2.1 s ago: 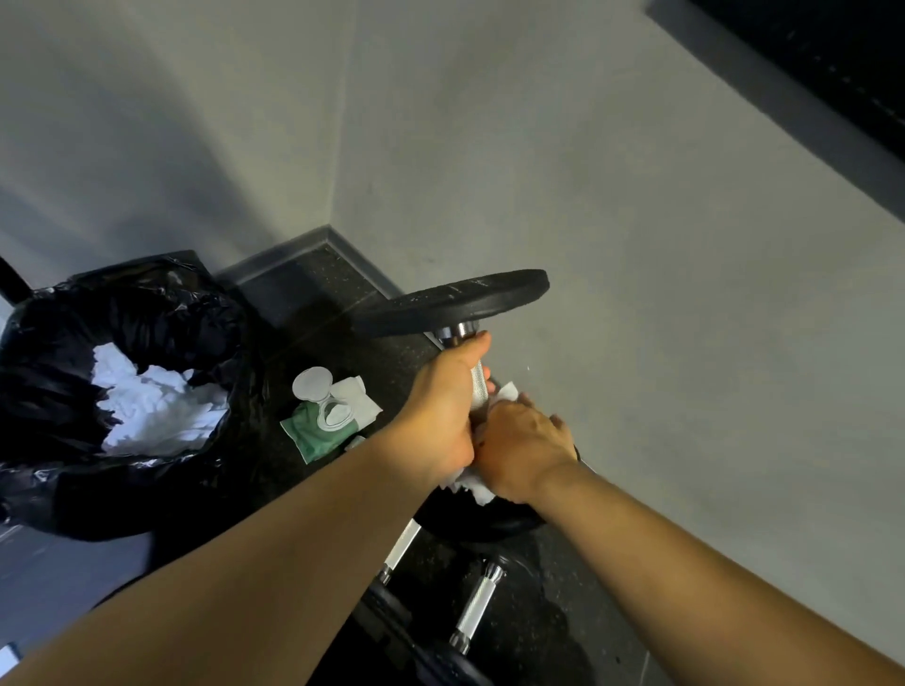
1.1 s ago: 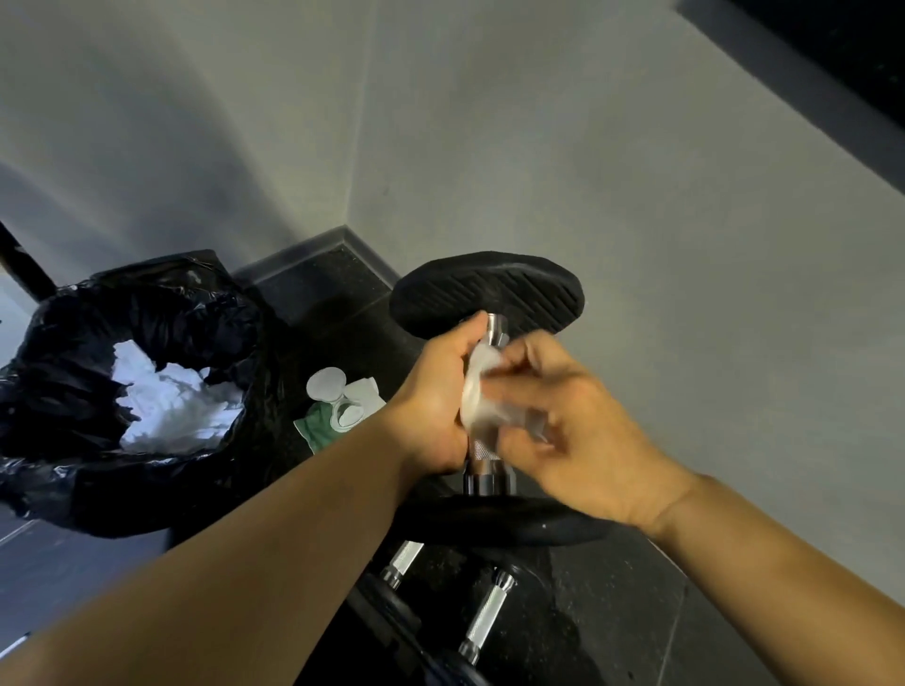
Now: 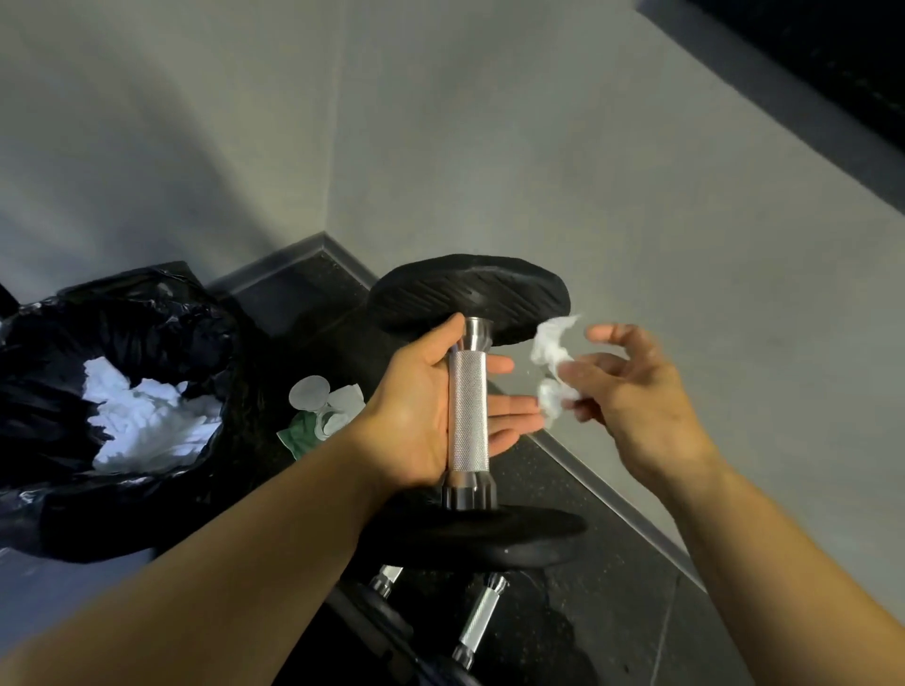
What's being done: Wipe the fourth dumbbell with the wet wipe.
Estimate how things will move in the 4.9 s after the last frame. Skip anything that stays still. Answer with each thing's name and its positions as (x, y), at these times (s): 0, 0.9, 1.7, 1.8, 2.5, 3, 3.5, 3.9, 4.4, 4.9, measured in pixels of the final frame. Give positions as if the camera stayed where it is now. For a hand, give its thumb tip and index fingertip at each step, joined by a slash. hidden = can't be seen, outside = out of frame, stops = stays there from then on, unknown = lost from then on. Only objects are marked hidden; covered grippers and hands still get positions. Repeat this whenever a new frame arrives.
black dumbbell with chrome handle: (468, 410) (453, 416) (444, 410) (446, 409) (457, 405) (441, 401) (447, 398) (438, 402) (432, 407) (431, 413)
white wet wipe: (553, 368) (448, 414) (463, 434) (518, 355) (507, 315) (438, 435) (486, 350) (429, 496) (471, 428) (459, 462)
left hand: (463, 319)/(514, 370) (441, 333)/(483, 368) (429, 325)/(486, 374) (432, 323)/(490, 378) (424, 313)/(474, 354) (413, 311)/(463, 348) (440, 316)/(482, 351) (484, 329)/(472, 335) (481, 326)/(465, 357) (482, 331)/(468, 365)
right hand: (559, 367)/(573, 339) (451, 444)/(442, 448) (464, 439)/(459, 428) (513, 376)/(533, 339) (503, 313)/(543, 268) (448, 450)/(438, 444) (483, 355)/(484, 357) (419, 501)/(461, 528) (453, 422)/(482, 437) (449, 461)/(464, 486)

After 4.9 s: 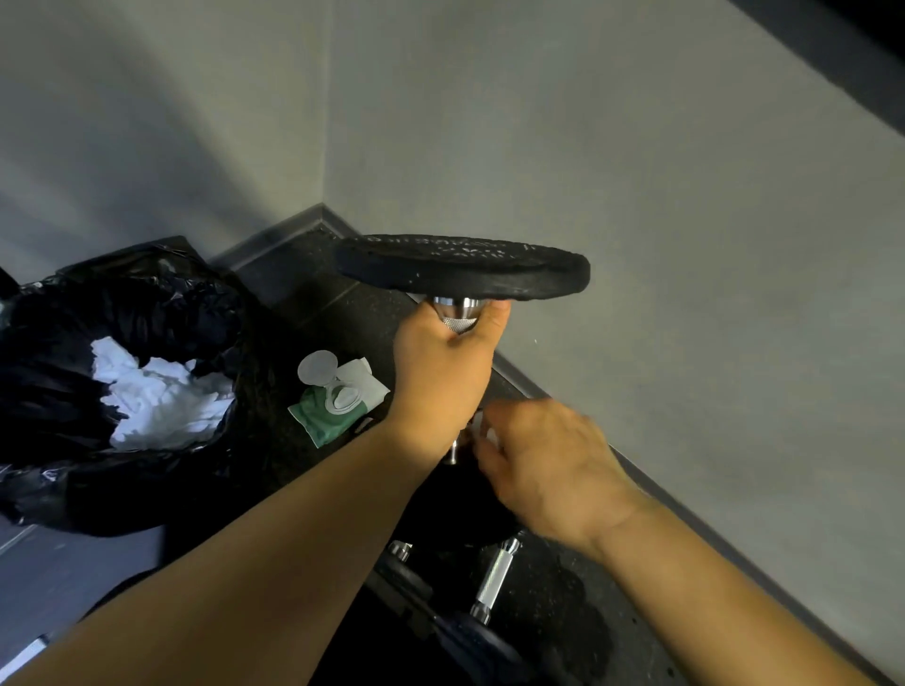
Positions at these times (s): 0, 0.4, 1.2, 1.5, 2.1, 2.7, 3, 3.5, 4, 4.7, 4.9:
black dumbbell with chrome handle: (454, 379) (457, 380) (422, 364) (430, 367) (431, 372) (456, 381) (440, 356) (416, 362) (430, 361) (412, 360) (407, 354)
white wet wipe: (484, 427) (499, 434) (541, 420) (490, 459) (497, 434) (509, 409) (529, 389) (531, 422) (490, 393) (517, 455) (524, 445)
left hand: (503, 294)/(491, 328) (506, 297)/(473, 330) (445, 283)/(420, 314) (463, 292)/(429, 316) (464, 320)/(423, 329) (487, 333)/(448, 332) (467, 285)/(444, 298) (435, 293)/(404, 317) (453, 308)/(410, 318) (429, 298)/(396, 311) (423, 296)/(384, 309)
right hand: (473, 426)/(489, 450) (485, 410)/(503, 429) (550, 374)/(566, 407) (462, 421)/(488, 436) (474, 424)/(501, 438) (488, 394)/(506, 413) (507, 381)/(524, 393) (508, 381)/(535, 403) (476, 379)/(495, 383) (489, 425)/(516, 450) (488, 405)/(523, 430)

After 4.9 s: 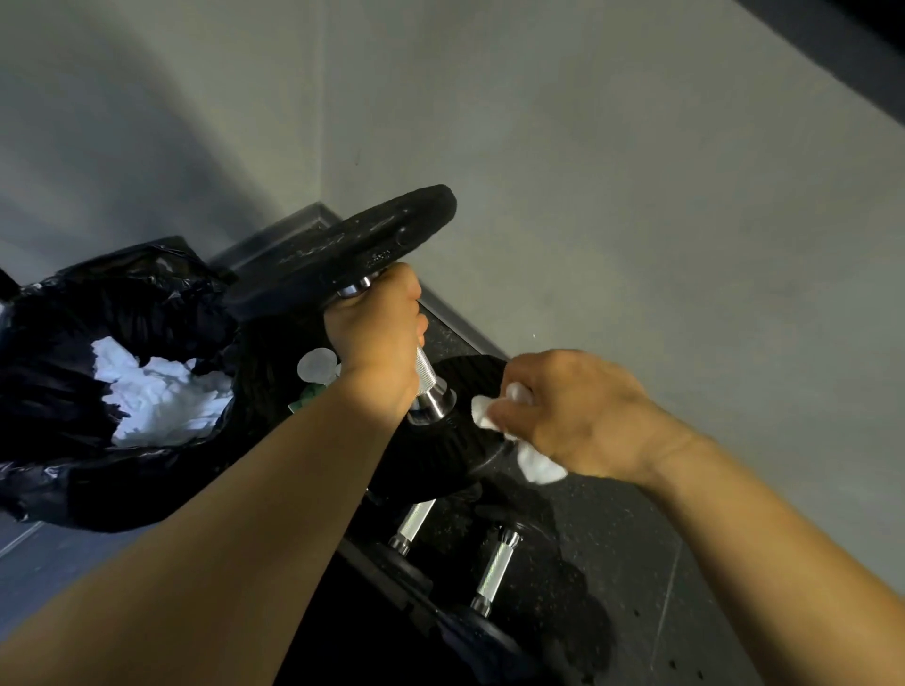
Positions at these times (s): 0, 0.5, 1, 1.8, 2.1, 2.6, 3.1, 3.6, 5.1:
black dumbbell with chrome handle: (397, 347) (385, 338) (384, 346) (398, 338) (390, 319) (391, 323) (398, 339) (405, 338) (392, 332)
white wet wipe: (513, 434) (523, 378) (527, 309) (459, 424) (423, 473) (558, 399) (548, 330) (514, 389) (513, 341)
left hand: (413, 289)/(373, 303) (399, 284)/(368, 302) (399, 305)/(370, 324) (398, 290)/(378, 316) (390, 272)/(365, 299) (395, 277)/(367, 299) (402, 295)/(380, 318) (412, 298)/(390, 317) (403, 294)/(385, 310)
right hand: (478, 396)/(512, 420) (512, 354)/(521, 368) (533, 288)/(527, 315) (475, 420)/(453, 437) (473, 454)/(450, 451) (569, 387)/(551, 404) (549, 344)/(547, 303) (516, 416)/(499, 383) (509, 375)/(519, 297)

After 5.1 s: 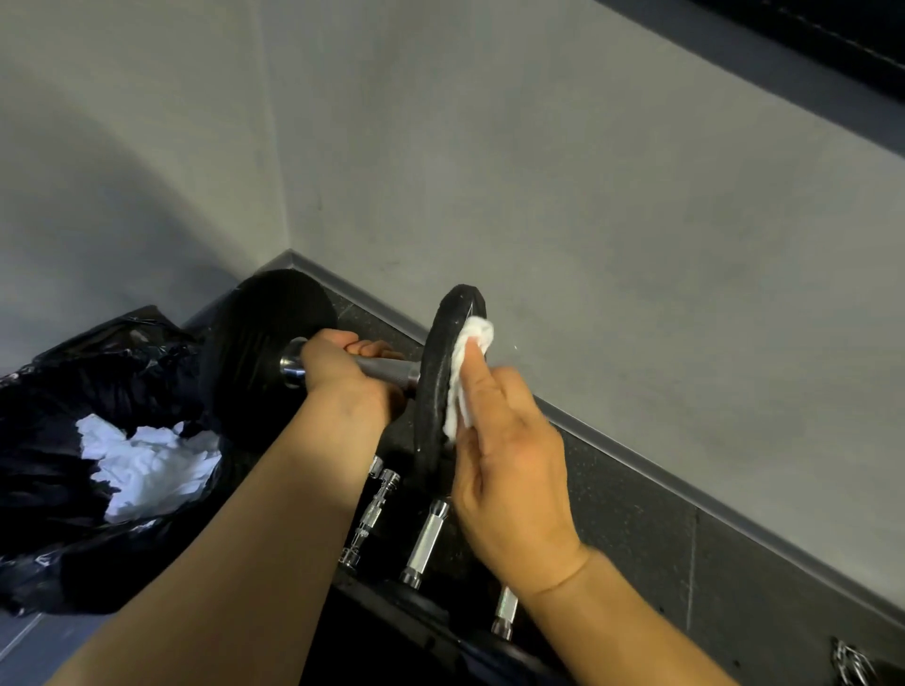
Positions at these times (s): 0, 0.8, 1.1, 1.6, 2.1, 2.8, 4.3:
black dumbbell with chrome handle: (361, 371) (357, 363) (367, 357) (418, 388) (462, 426) (475, 425) (468, 448)
white wet wipe: (465, 365) (453, 474) (479, 464) (544, 338) (481, 329) (520, 350) (515, 343)
left hand: (367, 332)/(349, 350) (356, 322)/(338, 353) (374, 314)/(344, 340) (436, 346)/(394, 357) (493, 388)/(470, 387) (502, 377)/(492, 385) (500, 411)/(494, 416)
right hand: (464, 398)/(466, 323) (452, 473)/(438, 504) (488, 443)/(470, 484) (549, 319)/(522, 326) (471, 333)/(501, 319) (491, 353)/(496, 348) (484, 357)/(492, 334)

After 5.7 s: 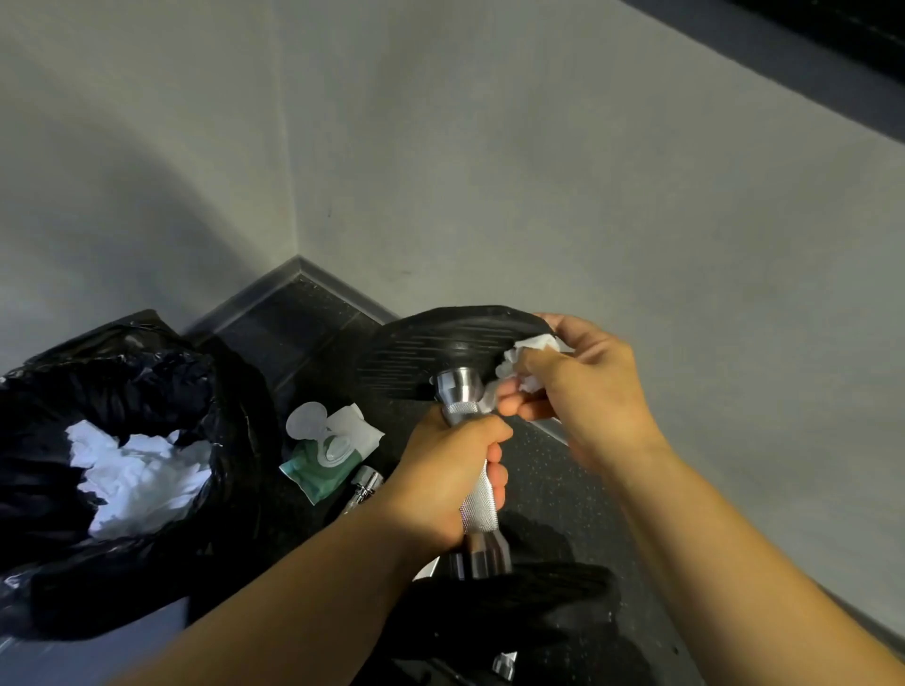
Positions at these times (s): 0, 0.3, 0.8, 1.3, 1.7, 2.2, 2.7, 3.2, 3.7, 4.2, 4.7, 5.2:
black dumbbell with chrome handle: (474, 474) (487, 474) (468, 472) (446, 458) (413, 456) (447, 468) (442, 449) (413, 443) (413, 443) (447, 458) (445, 456) (444, 471)
white wet wipe: (526, 362) (525, 395) (559, 353) (540, 341) (454, 356) (501, 339) (569, 397) (597, 385) (535, 342) (537, 366) (612, 347) (556, 381)
left hand: (509, 431)/(502, 425) (525, 440)/(512, 434) (501, 436)/(481, 435) (476, 424)/(466, 398) (460, 423)/(449, 382) (490, 448)/(492, 386) (488, 423)/(485, 394) (453, 398)/(437, 354) (446, 394)/(433, 364) (487, 435)/(469, 421) (485, 435)/(471, 424) (489, 446)/(484, 451)
right hand: (515, 355)/(505, 331) (519, 400)/(521, 383) (556, 363)/(540, 355) (532, 340)/(527, 319) (454, 344)/(443, 334) (453, 333)/(468, 334) (528, 384)/(526, 404) (595, 359)/(583, 376) (540, 326)/(517, 330) (559, 347)/(537, 342) (608, 318)/(608, 321) (534, 357)/(529, 373)

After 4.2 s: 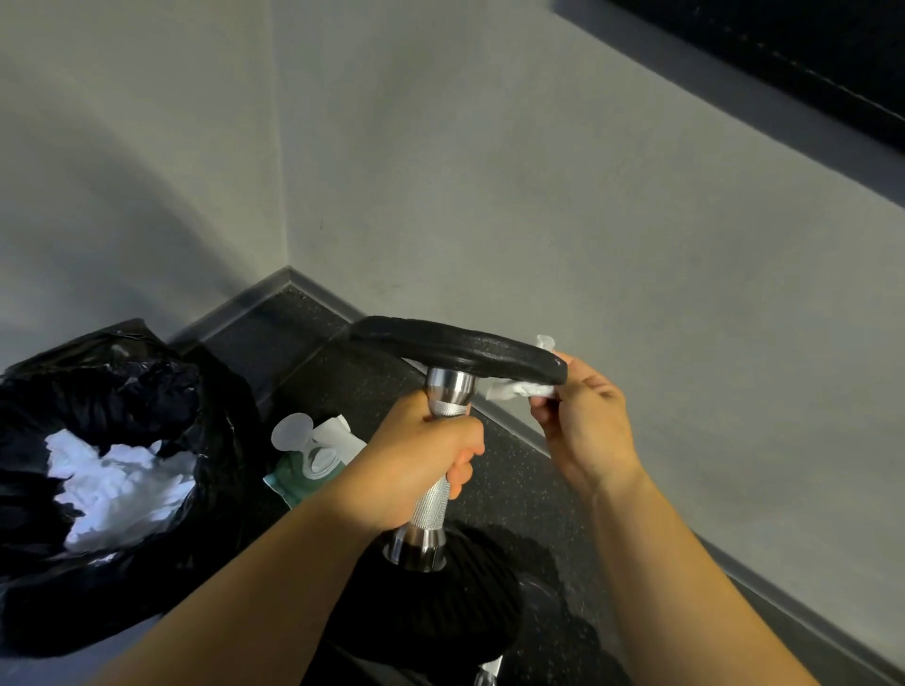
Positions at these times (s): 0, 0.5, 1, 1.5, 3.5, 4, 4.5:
black dumbbell with chrome handle: (434, 471) (432, 469) (431, 484) (428, 489) (437, 493) (427, 483) (418, 474)
white wet wipe: (522, 382) (592, 366) (539, 398) (560, 394) (522, 364) (532, 374) (509, 392)
left hand: (473, 449)/(456, 435) (472, 449)/(458, 438) (475, 460)/(470, 464) (509, 474)/(489, 459) (471, 407)/(527, 394) unknown
right hand: (543, 364)/(522, 359) (589, 339)/(588, 342) (519, 374)/(514, 390) (544, 343)/(538, 362) (505, 353)/(506, 359) (531, 372)/(526, 386) (528, 411)/(518, 412)

